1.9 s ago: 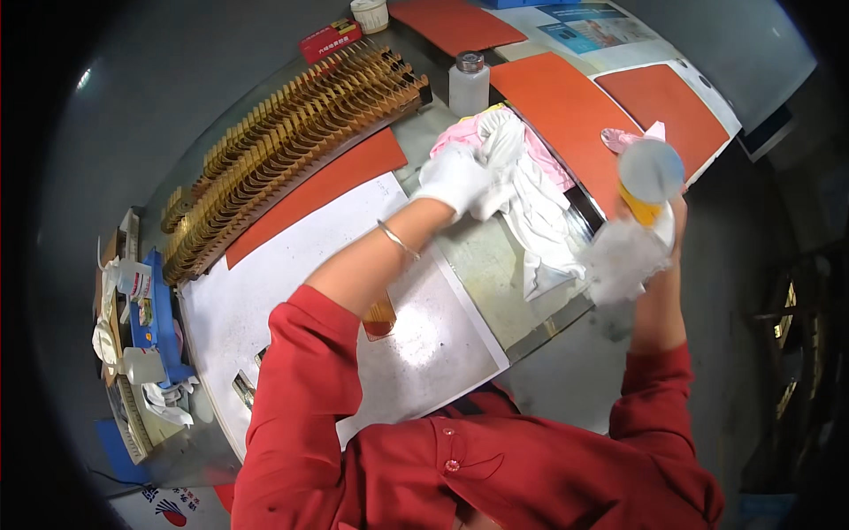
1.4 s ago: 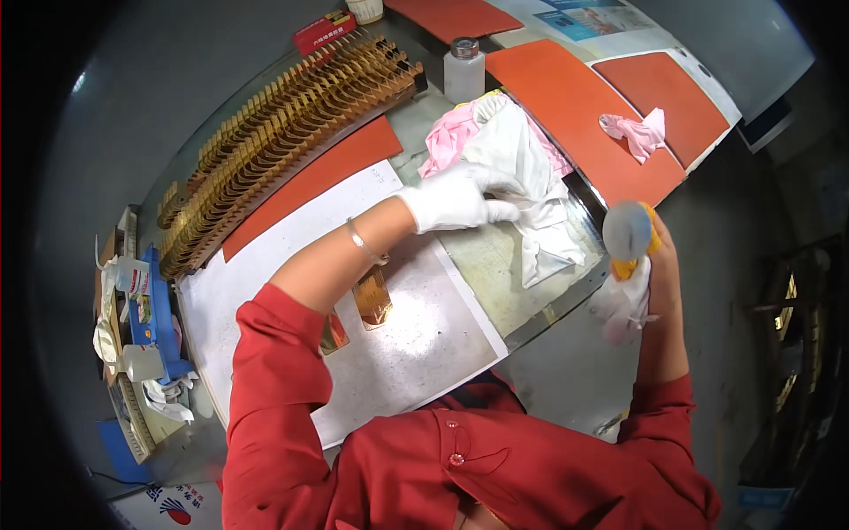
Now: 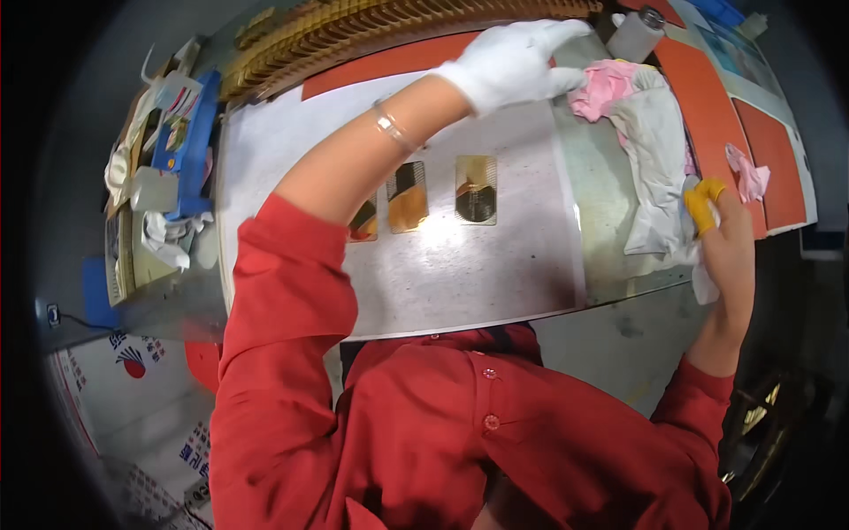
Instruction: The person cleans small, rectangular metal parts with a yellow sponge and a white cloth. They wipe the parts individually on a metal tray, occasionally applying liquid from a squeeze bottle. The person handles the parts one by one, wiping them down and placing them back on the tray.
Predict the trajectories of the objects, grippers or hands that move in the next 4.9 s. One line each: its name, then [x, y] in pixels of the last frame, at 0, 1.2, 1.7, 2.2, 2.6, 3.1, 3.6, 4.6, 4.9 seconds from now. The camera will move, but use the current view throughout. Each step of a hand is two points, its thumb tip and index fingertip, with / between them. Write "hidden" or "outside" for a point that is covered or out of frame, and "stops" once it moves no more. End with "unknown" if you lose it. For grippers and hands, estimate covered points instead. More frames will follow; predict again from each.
round gray scraper disc: [690, 196] [476, 176] [481, 195] [485, 215] [479, 253] [410, 171] [416, 186] [424, 220] [425, 233]
small white wiping cloth: [704, 276] [533, 268] [533, 290] [534, 306] [528, 317] [475, 254] [479, 273] [483, 305] [481, 315]
left hand: [574, 79]/[579, 31] [466, 220]/[460, 150] [472, 229]/[466, 155] [464, 247]/[461, 151] [453, 246]/[452, 149] [400, 231]/[375, 162] [407, 228]/[391, 162] [410, 246]/[390, 151] [404, 257]/[392, 162]
right hand: [690, 194]/[692, 186] [491, 177]/[501, 172] [487, 197]/[507, 196] [482, 223]/[502, 221] [483, 250]/[501, 249] [421, 170]/[429, 163] [429, 191]/[437, 184] [424, 229]/[443, 224] [422, 242]/[443, 237]

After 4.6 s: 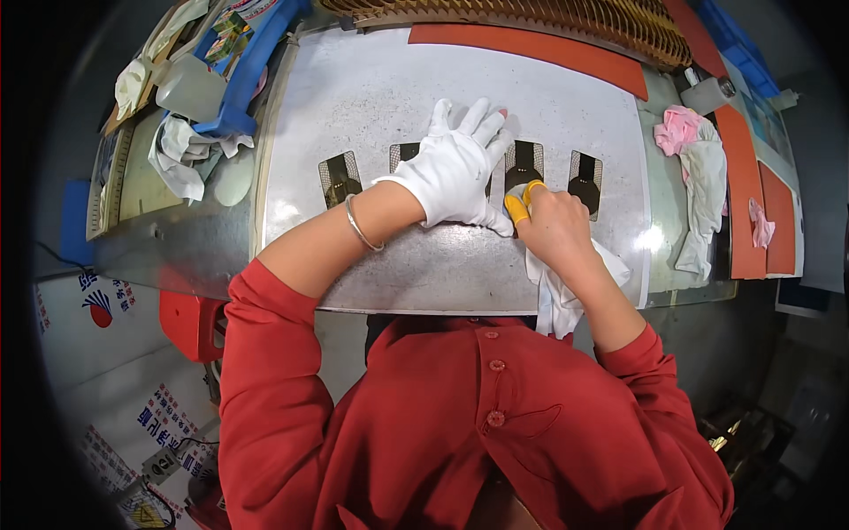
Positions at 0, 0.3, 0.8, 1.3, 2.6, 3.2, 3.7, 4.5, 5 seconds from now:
round gray scraper disc: [517, 199] [517, 211] [486, 167] hidden hidden [611, 269] [420, 158] [416, 175] [416, 192]
small white wiping cloth: [561, 291] [559, 300] [537, 264] [517, 258] [599, 322] [632, 310] [493, 237] [483, 257] [479, 272]
left hand: [505, 220]/[511, 122] [496, 230]/[506, 133] [452, 207]/[451, 125] [449, 206]/[453, 127] [442, 207]/[446, 131] [435, 190]/[429, 117] [392, 218]/[370, 146] [403, 204]/[395, 141] [400, 213]/[398, 136]
right hand: [517, 207]/[534, 207] [514, 219]/[533, 220] [499, 172]/[508, 167] [474, 155]/[476, 157] [566, 282]/[568, 281] [611, 267]/[614, 271] [424, 159]/[442, 153] [426, 177]/[439, 169] [411, 191]/[437, 190]

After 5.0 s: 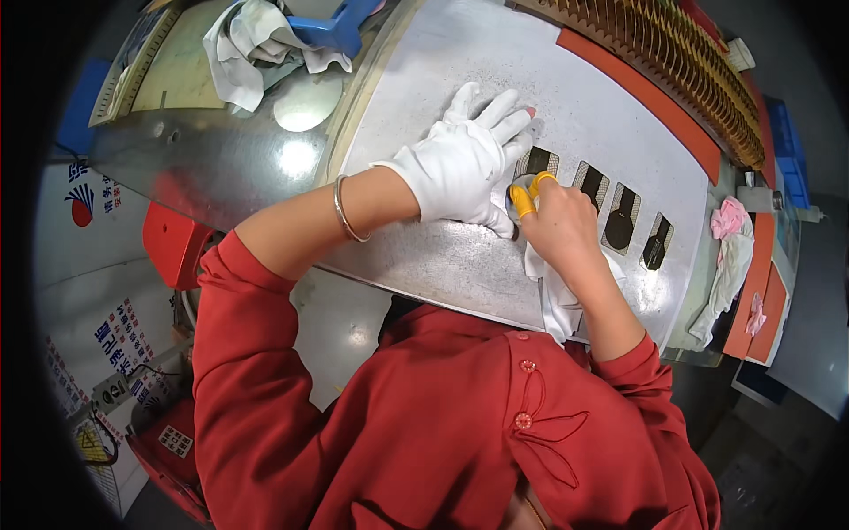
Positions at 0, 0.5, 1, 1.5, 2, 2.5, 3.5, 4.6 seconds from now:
round gray scraper disc: [520, 195] [515, 230] [460, 134] [452, 154] [437, 189] [644, 338] [669, 318] [675, 328]
small white wiping cloth: [558, 294] [553, 315] [521, 239] [519, 254] [508, 296] [624, 381] [639, 356] [646, 363]
left hand: [500, 211]/[529, 135] [488, 225]/[524, 130] [440, 203]/[436, 110] [443, 197]/[448, 115] [427, 221]/[449, 111] [564, 246]/[598, 152] [656, 283]/[683, 239] [624, 264]/[651, 221]
right hand: [518, 194]/[539, 201] [514, 238]/[530, 239] [474, 139]/[483, 134] [461, 153]/[476, 149] [447, 201]/[457, 198] [652, 330]/[639, 322] [678, 313]/[673, 308] [687, 324]/[684, 314]

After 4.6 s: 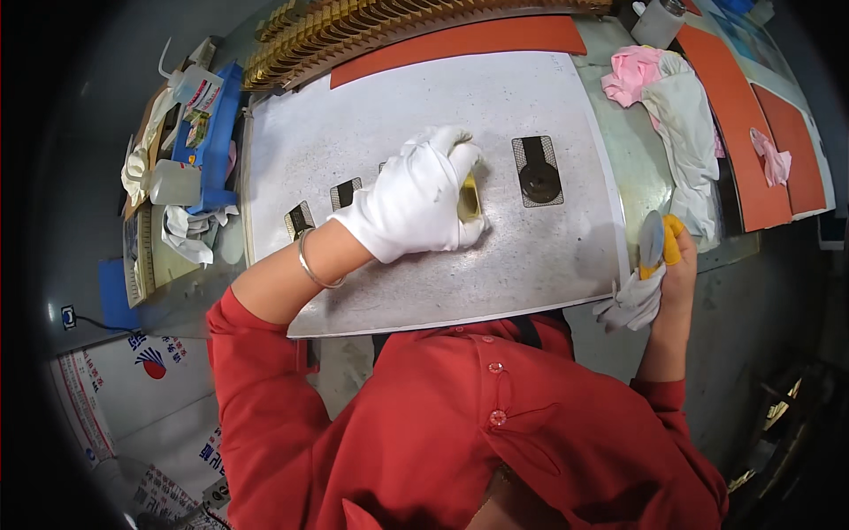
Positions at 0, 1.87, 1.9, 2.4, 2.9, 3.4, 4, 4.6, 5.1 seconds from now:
round gray scraper disc: [650, 241] [659, 235] [660, 234] [660, 234] [664, 231] [666, 230] [673, 229] stops
small white wiping cloth: [633, 302] [635, 302] [636, 301] [637, 302] [643, 300] [647, 298] stops
left hand: [474, 222]/[476, 160] [357, 255]/[360, 195] [356, 256]/[367, 199] [337, 251]/[308, 185] [315, 263]/[310, 213] [295, 259]/[272, 202] [257, 204]/[288, 183] [286, 183]/[311, 172] [267, 177]/[309, 171]
right hand: [662, 228]/[654, 218] [674, 226]/[666, 217] [674, 226]/[667, 216] [675, 227]/[668, 216] [680, 222]/[673, 213] [684, 220]/[676, 210] [690, 221]/[684, 207] [692, 223]/[690, 207] [689, 225]/[682, 211]

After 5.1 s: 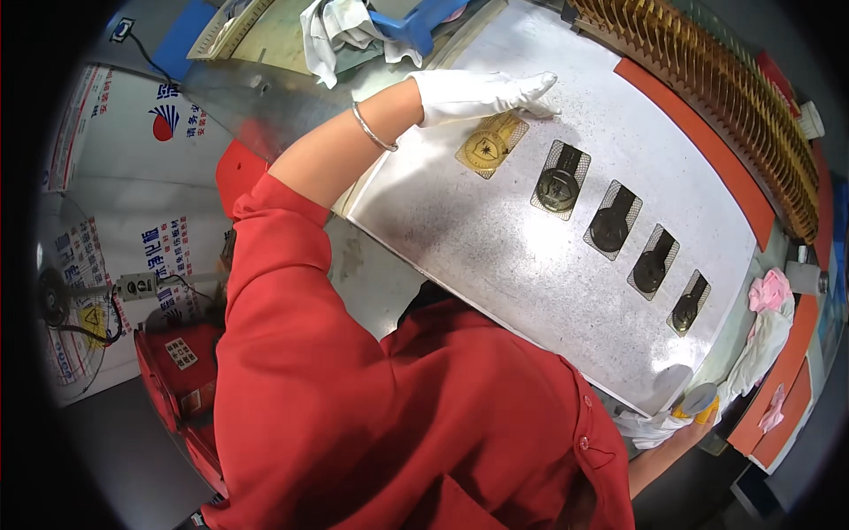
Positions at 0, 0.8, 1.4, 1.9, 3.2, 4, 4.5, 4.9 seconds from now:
round gray scraper disc: [699, 399] [698, 398] [728, 368] [720, 362] stops
small white wiping cloth: [647, 428] [650, 428] [695, 426] [712, 406] stops
small pink cloth: [772, 411] [772, 411] [772, 411] [774, 394] [680, 276] [789, 381] [822, 296] [784, 276]
left hand: [552, 93]/[547, 114] [553, 78]/[551, 113] [511, 61]/[521, 102] [531, 82]/[526, 104] [660, 214]/[636, 275] [607, 186]/[609, 211] [534, 82]/[543, 90] [569, 80]/[539, 97]
right hand: [706, 405]/[708, 392] [709, 403]/[711, 391] [714, 363]/[721, 359] [774, 391]/[780, 385] [635, 259]/[646, 238] [815, 340]/[816, 332] [826, 270]/[830, 269] [829, 273]/[831, 280]

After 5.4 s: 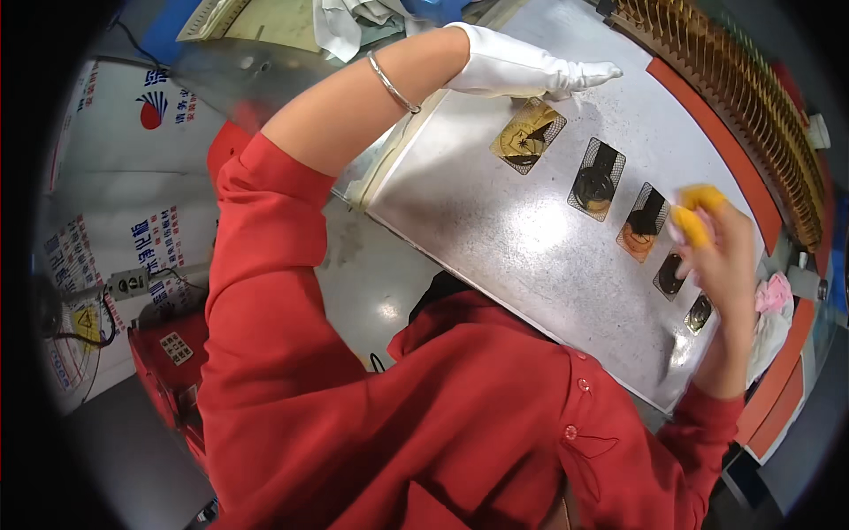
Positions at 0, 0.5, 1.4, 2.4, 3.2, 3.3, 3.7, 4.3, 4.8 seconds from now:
small pink cloth: [679, 238] [643, 200] [633, 189] [615, 344] [612, 303] [592, 224] [632, 196] [617, 346] [623, 370]
left hand: [609, 84]/[607, 80] [571, 83]/[595, 74] [493, 105]/[541, 97] [622, 143]/[608, 106] [559, 111]/[583, 95] [539, 109]/[570, 93] [525, 117]/[563, 103] [575, 109]/[588, 94] [610, 117]/[629, 119]
right hand: [675, 214]/[677, 209] [544, 129]/[550, 126] [537, 139]/[541, 136] [605, 328]/[604, 329] [596, 292]/[607, 283] [573, 218]/[587, 212] [526, 151]/[532, 146] [596, 329]/[599, 321] [616, 354]/[621, 348]

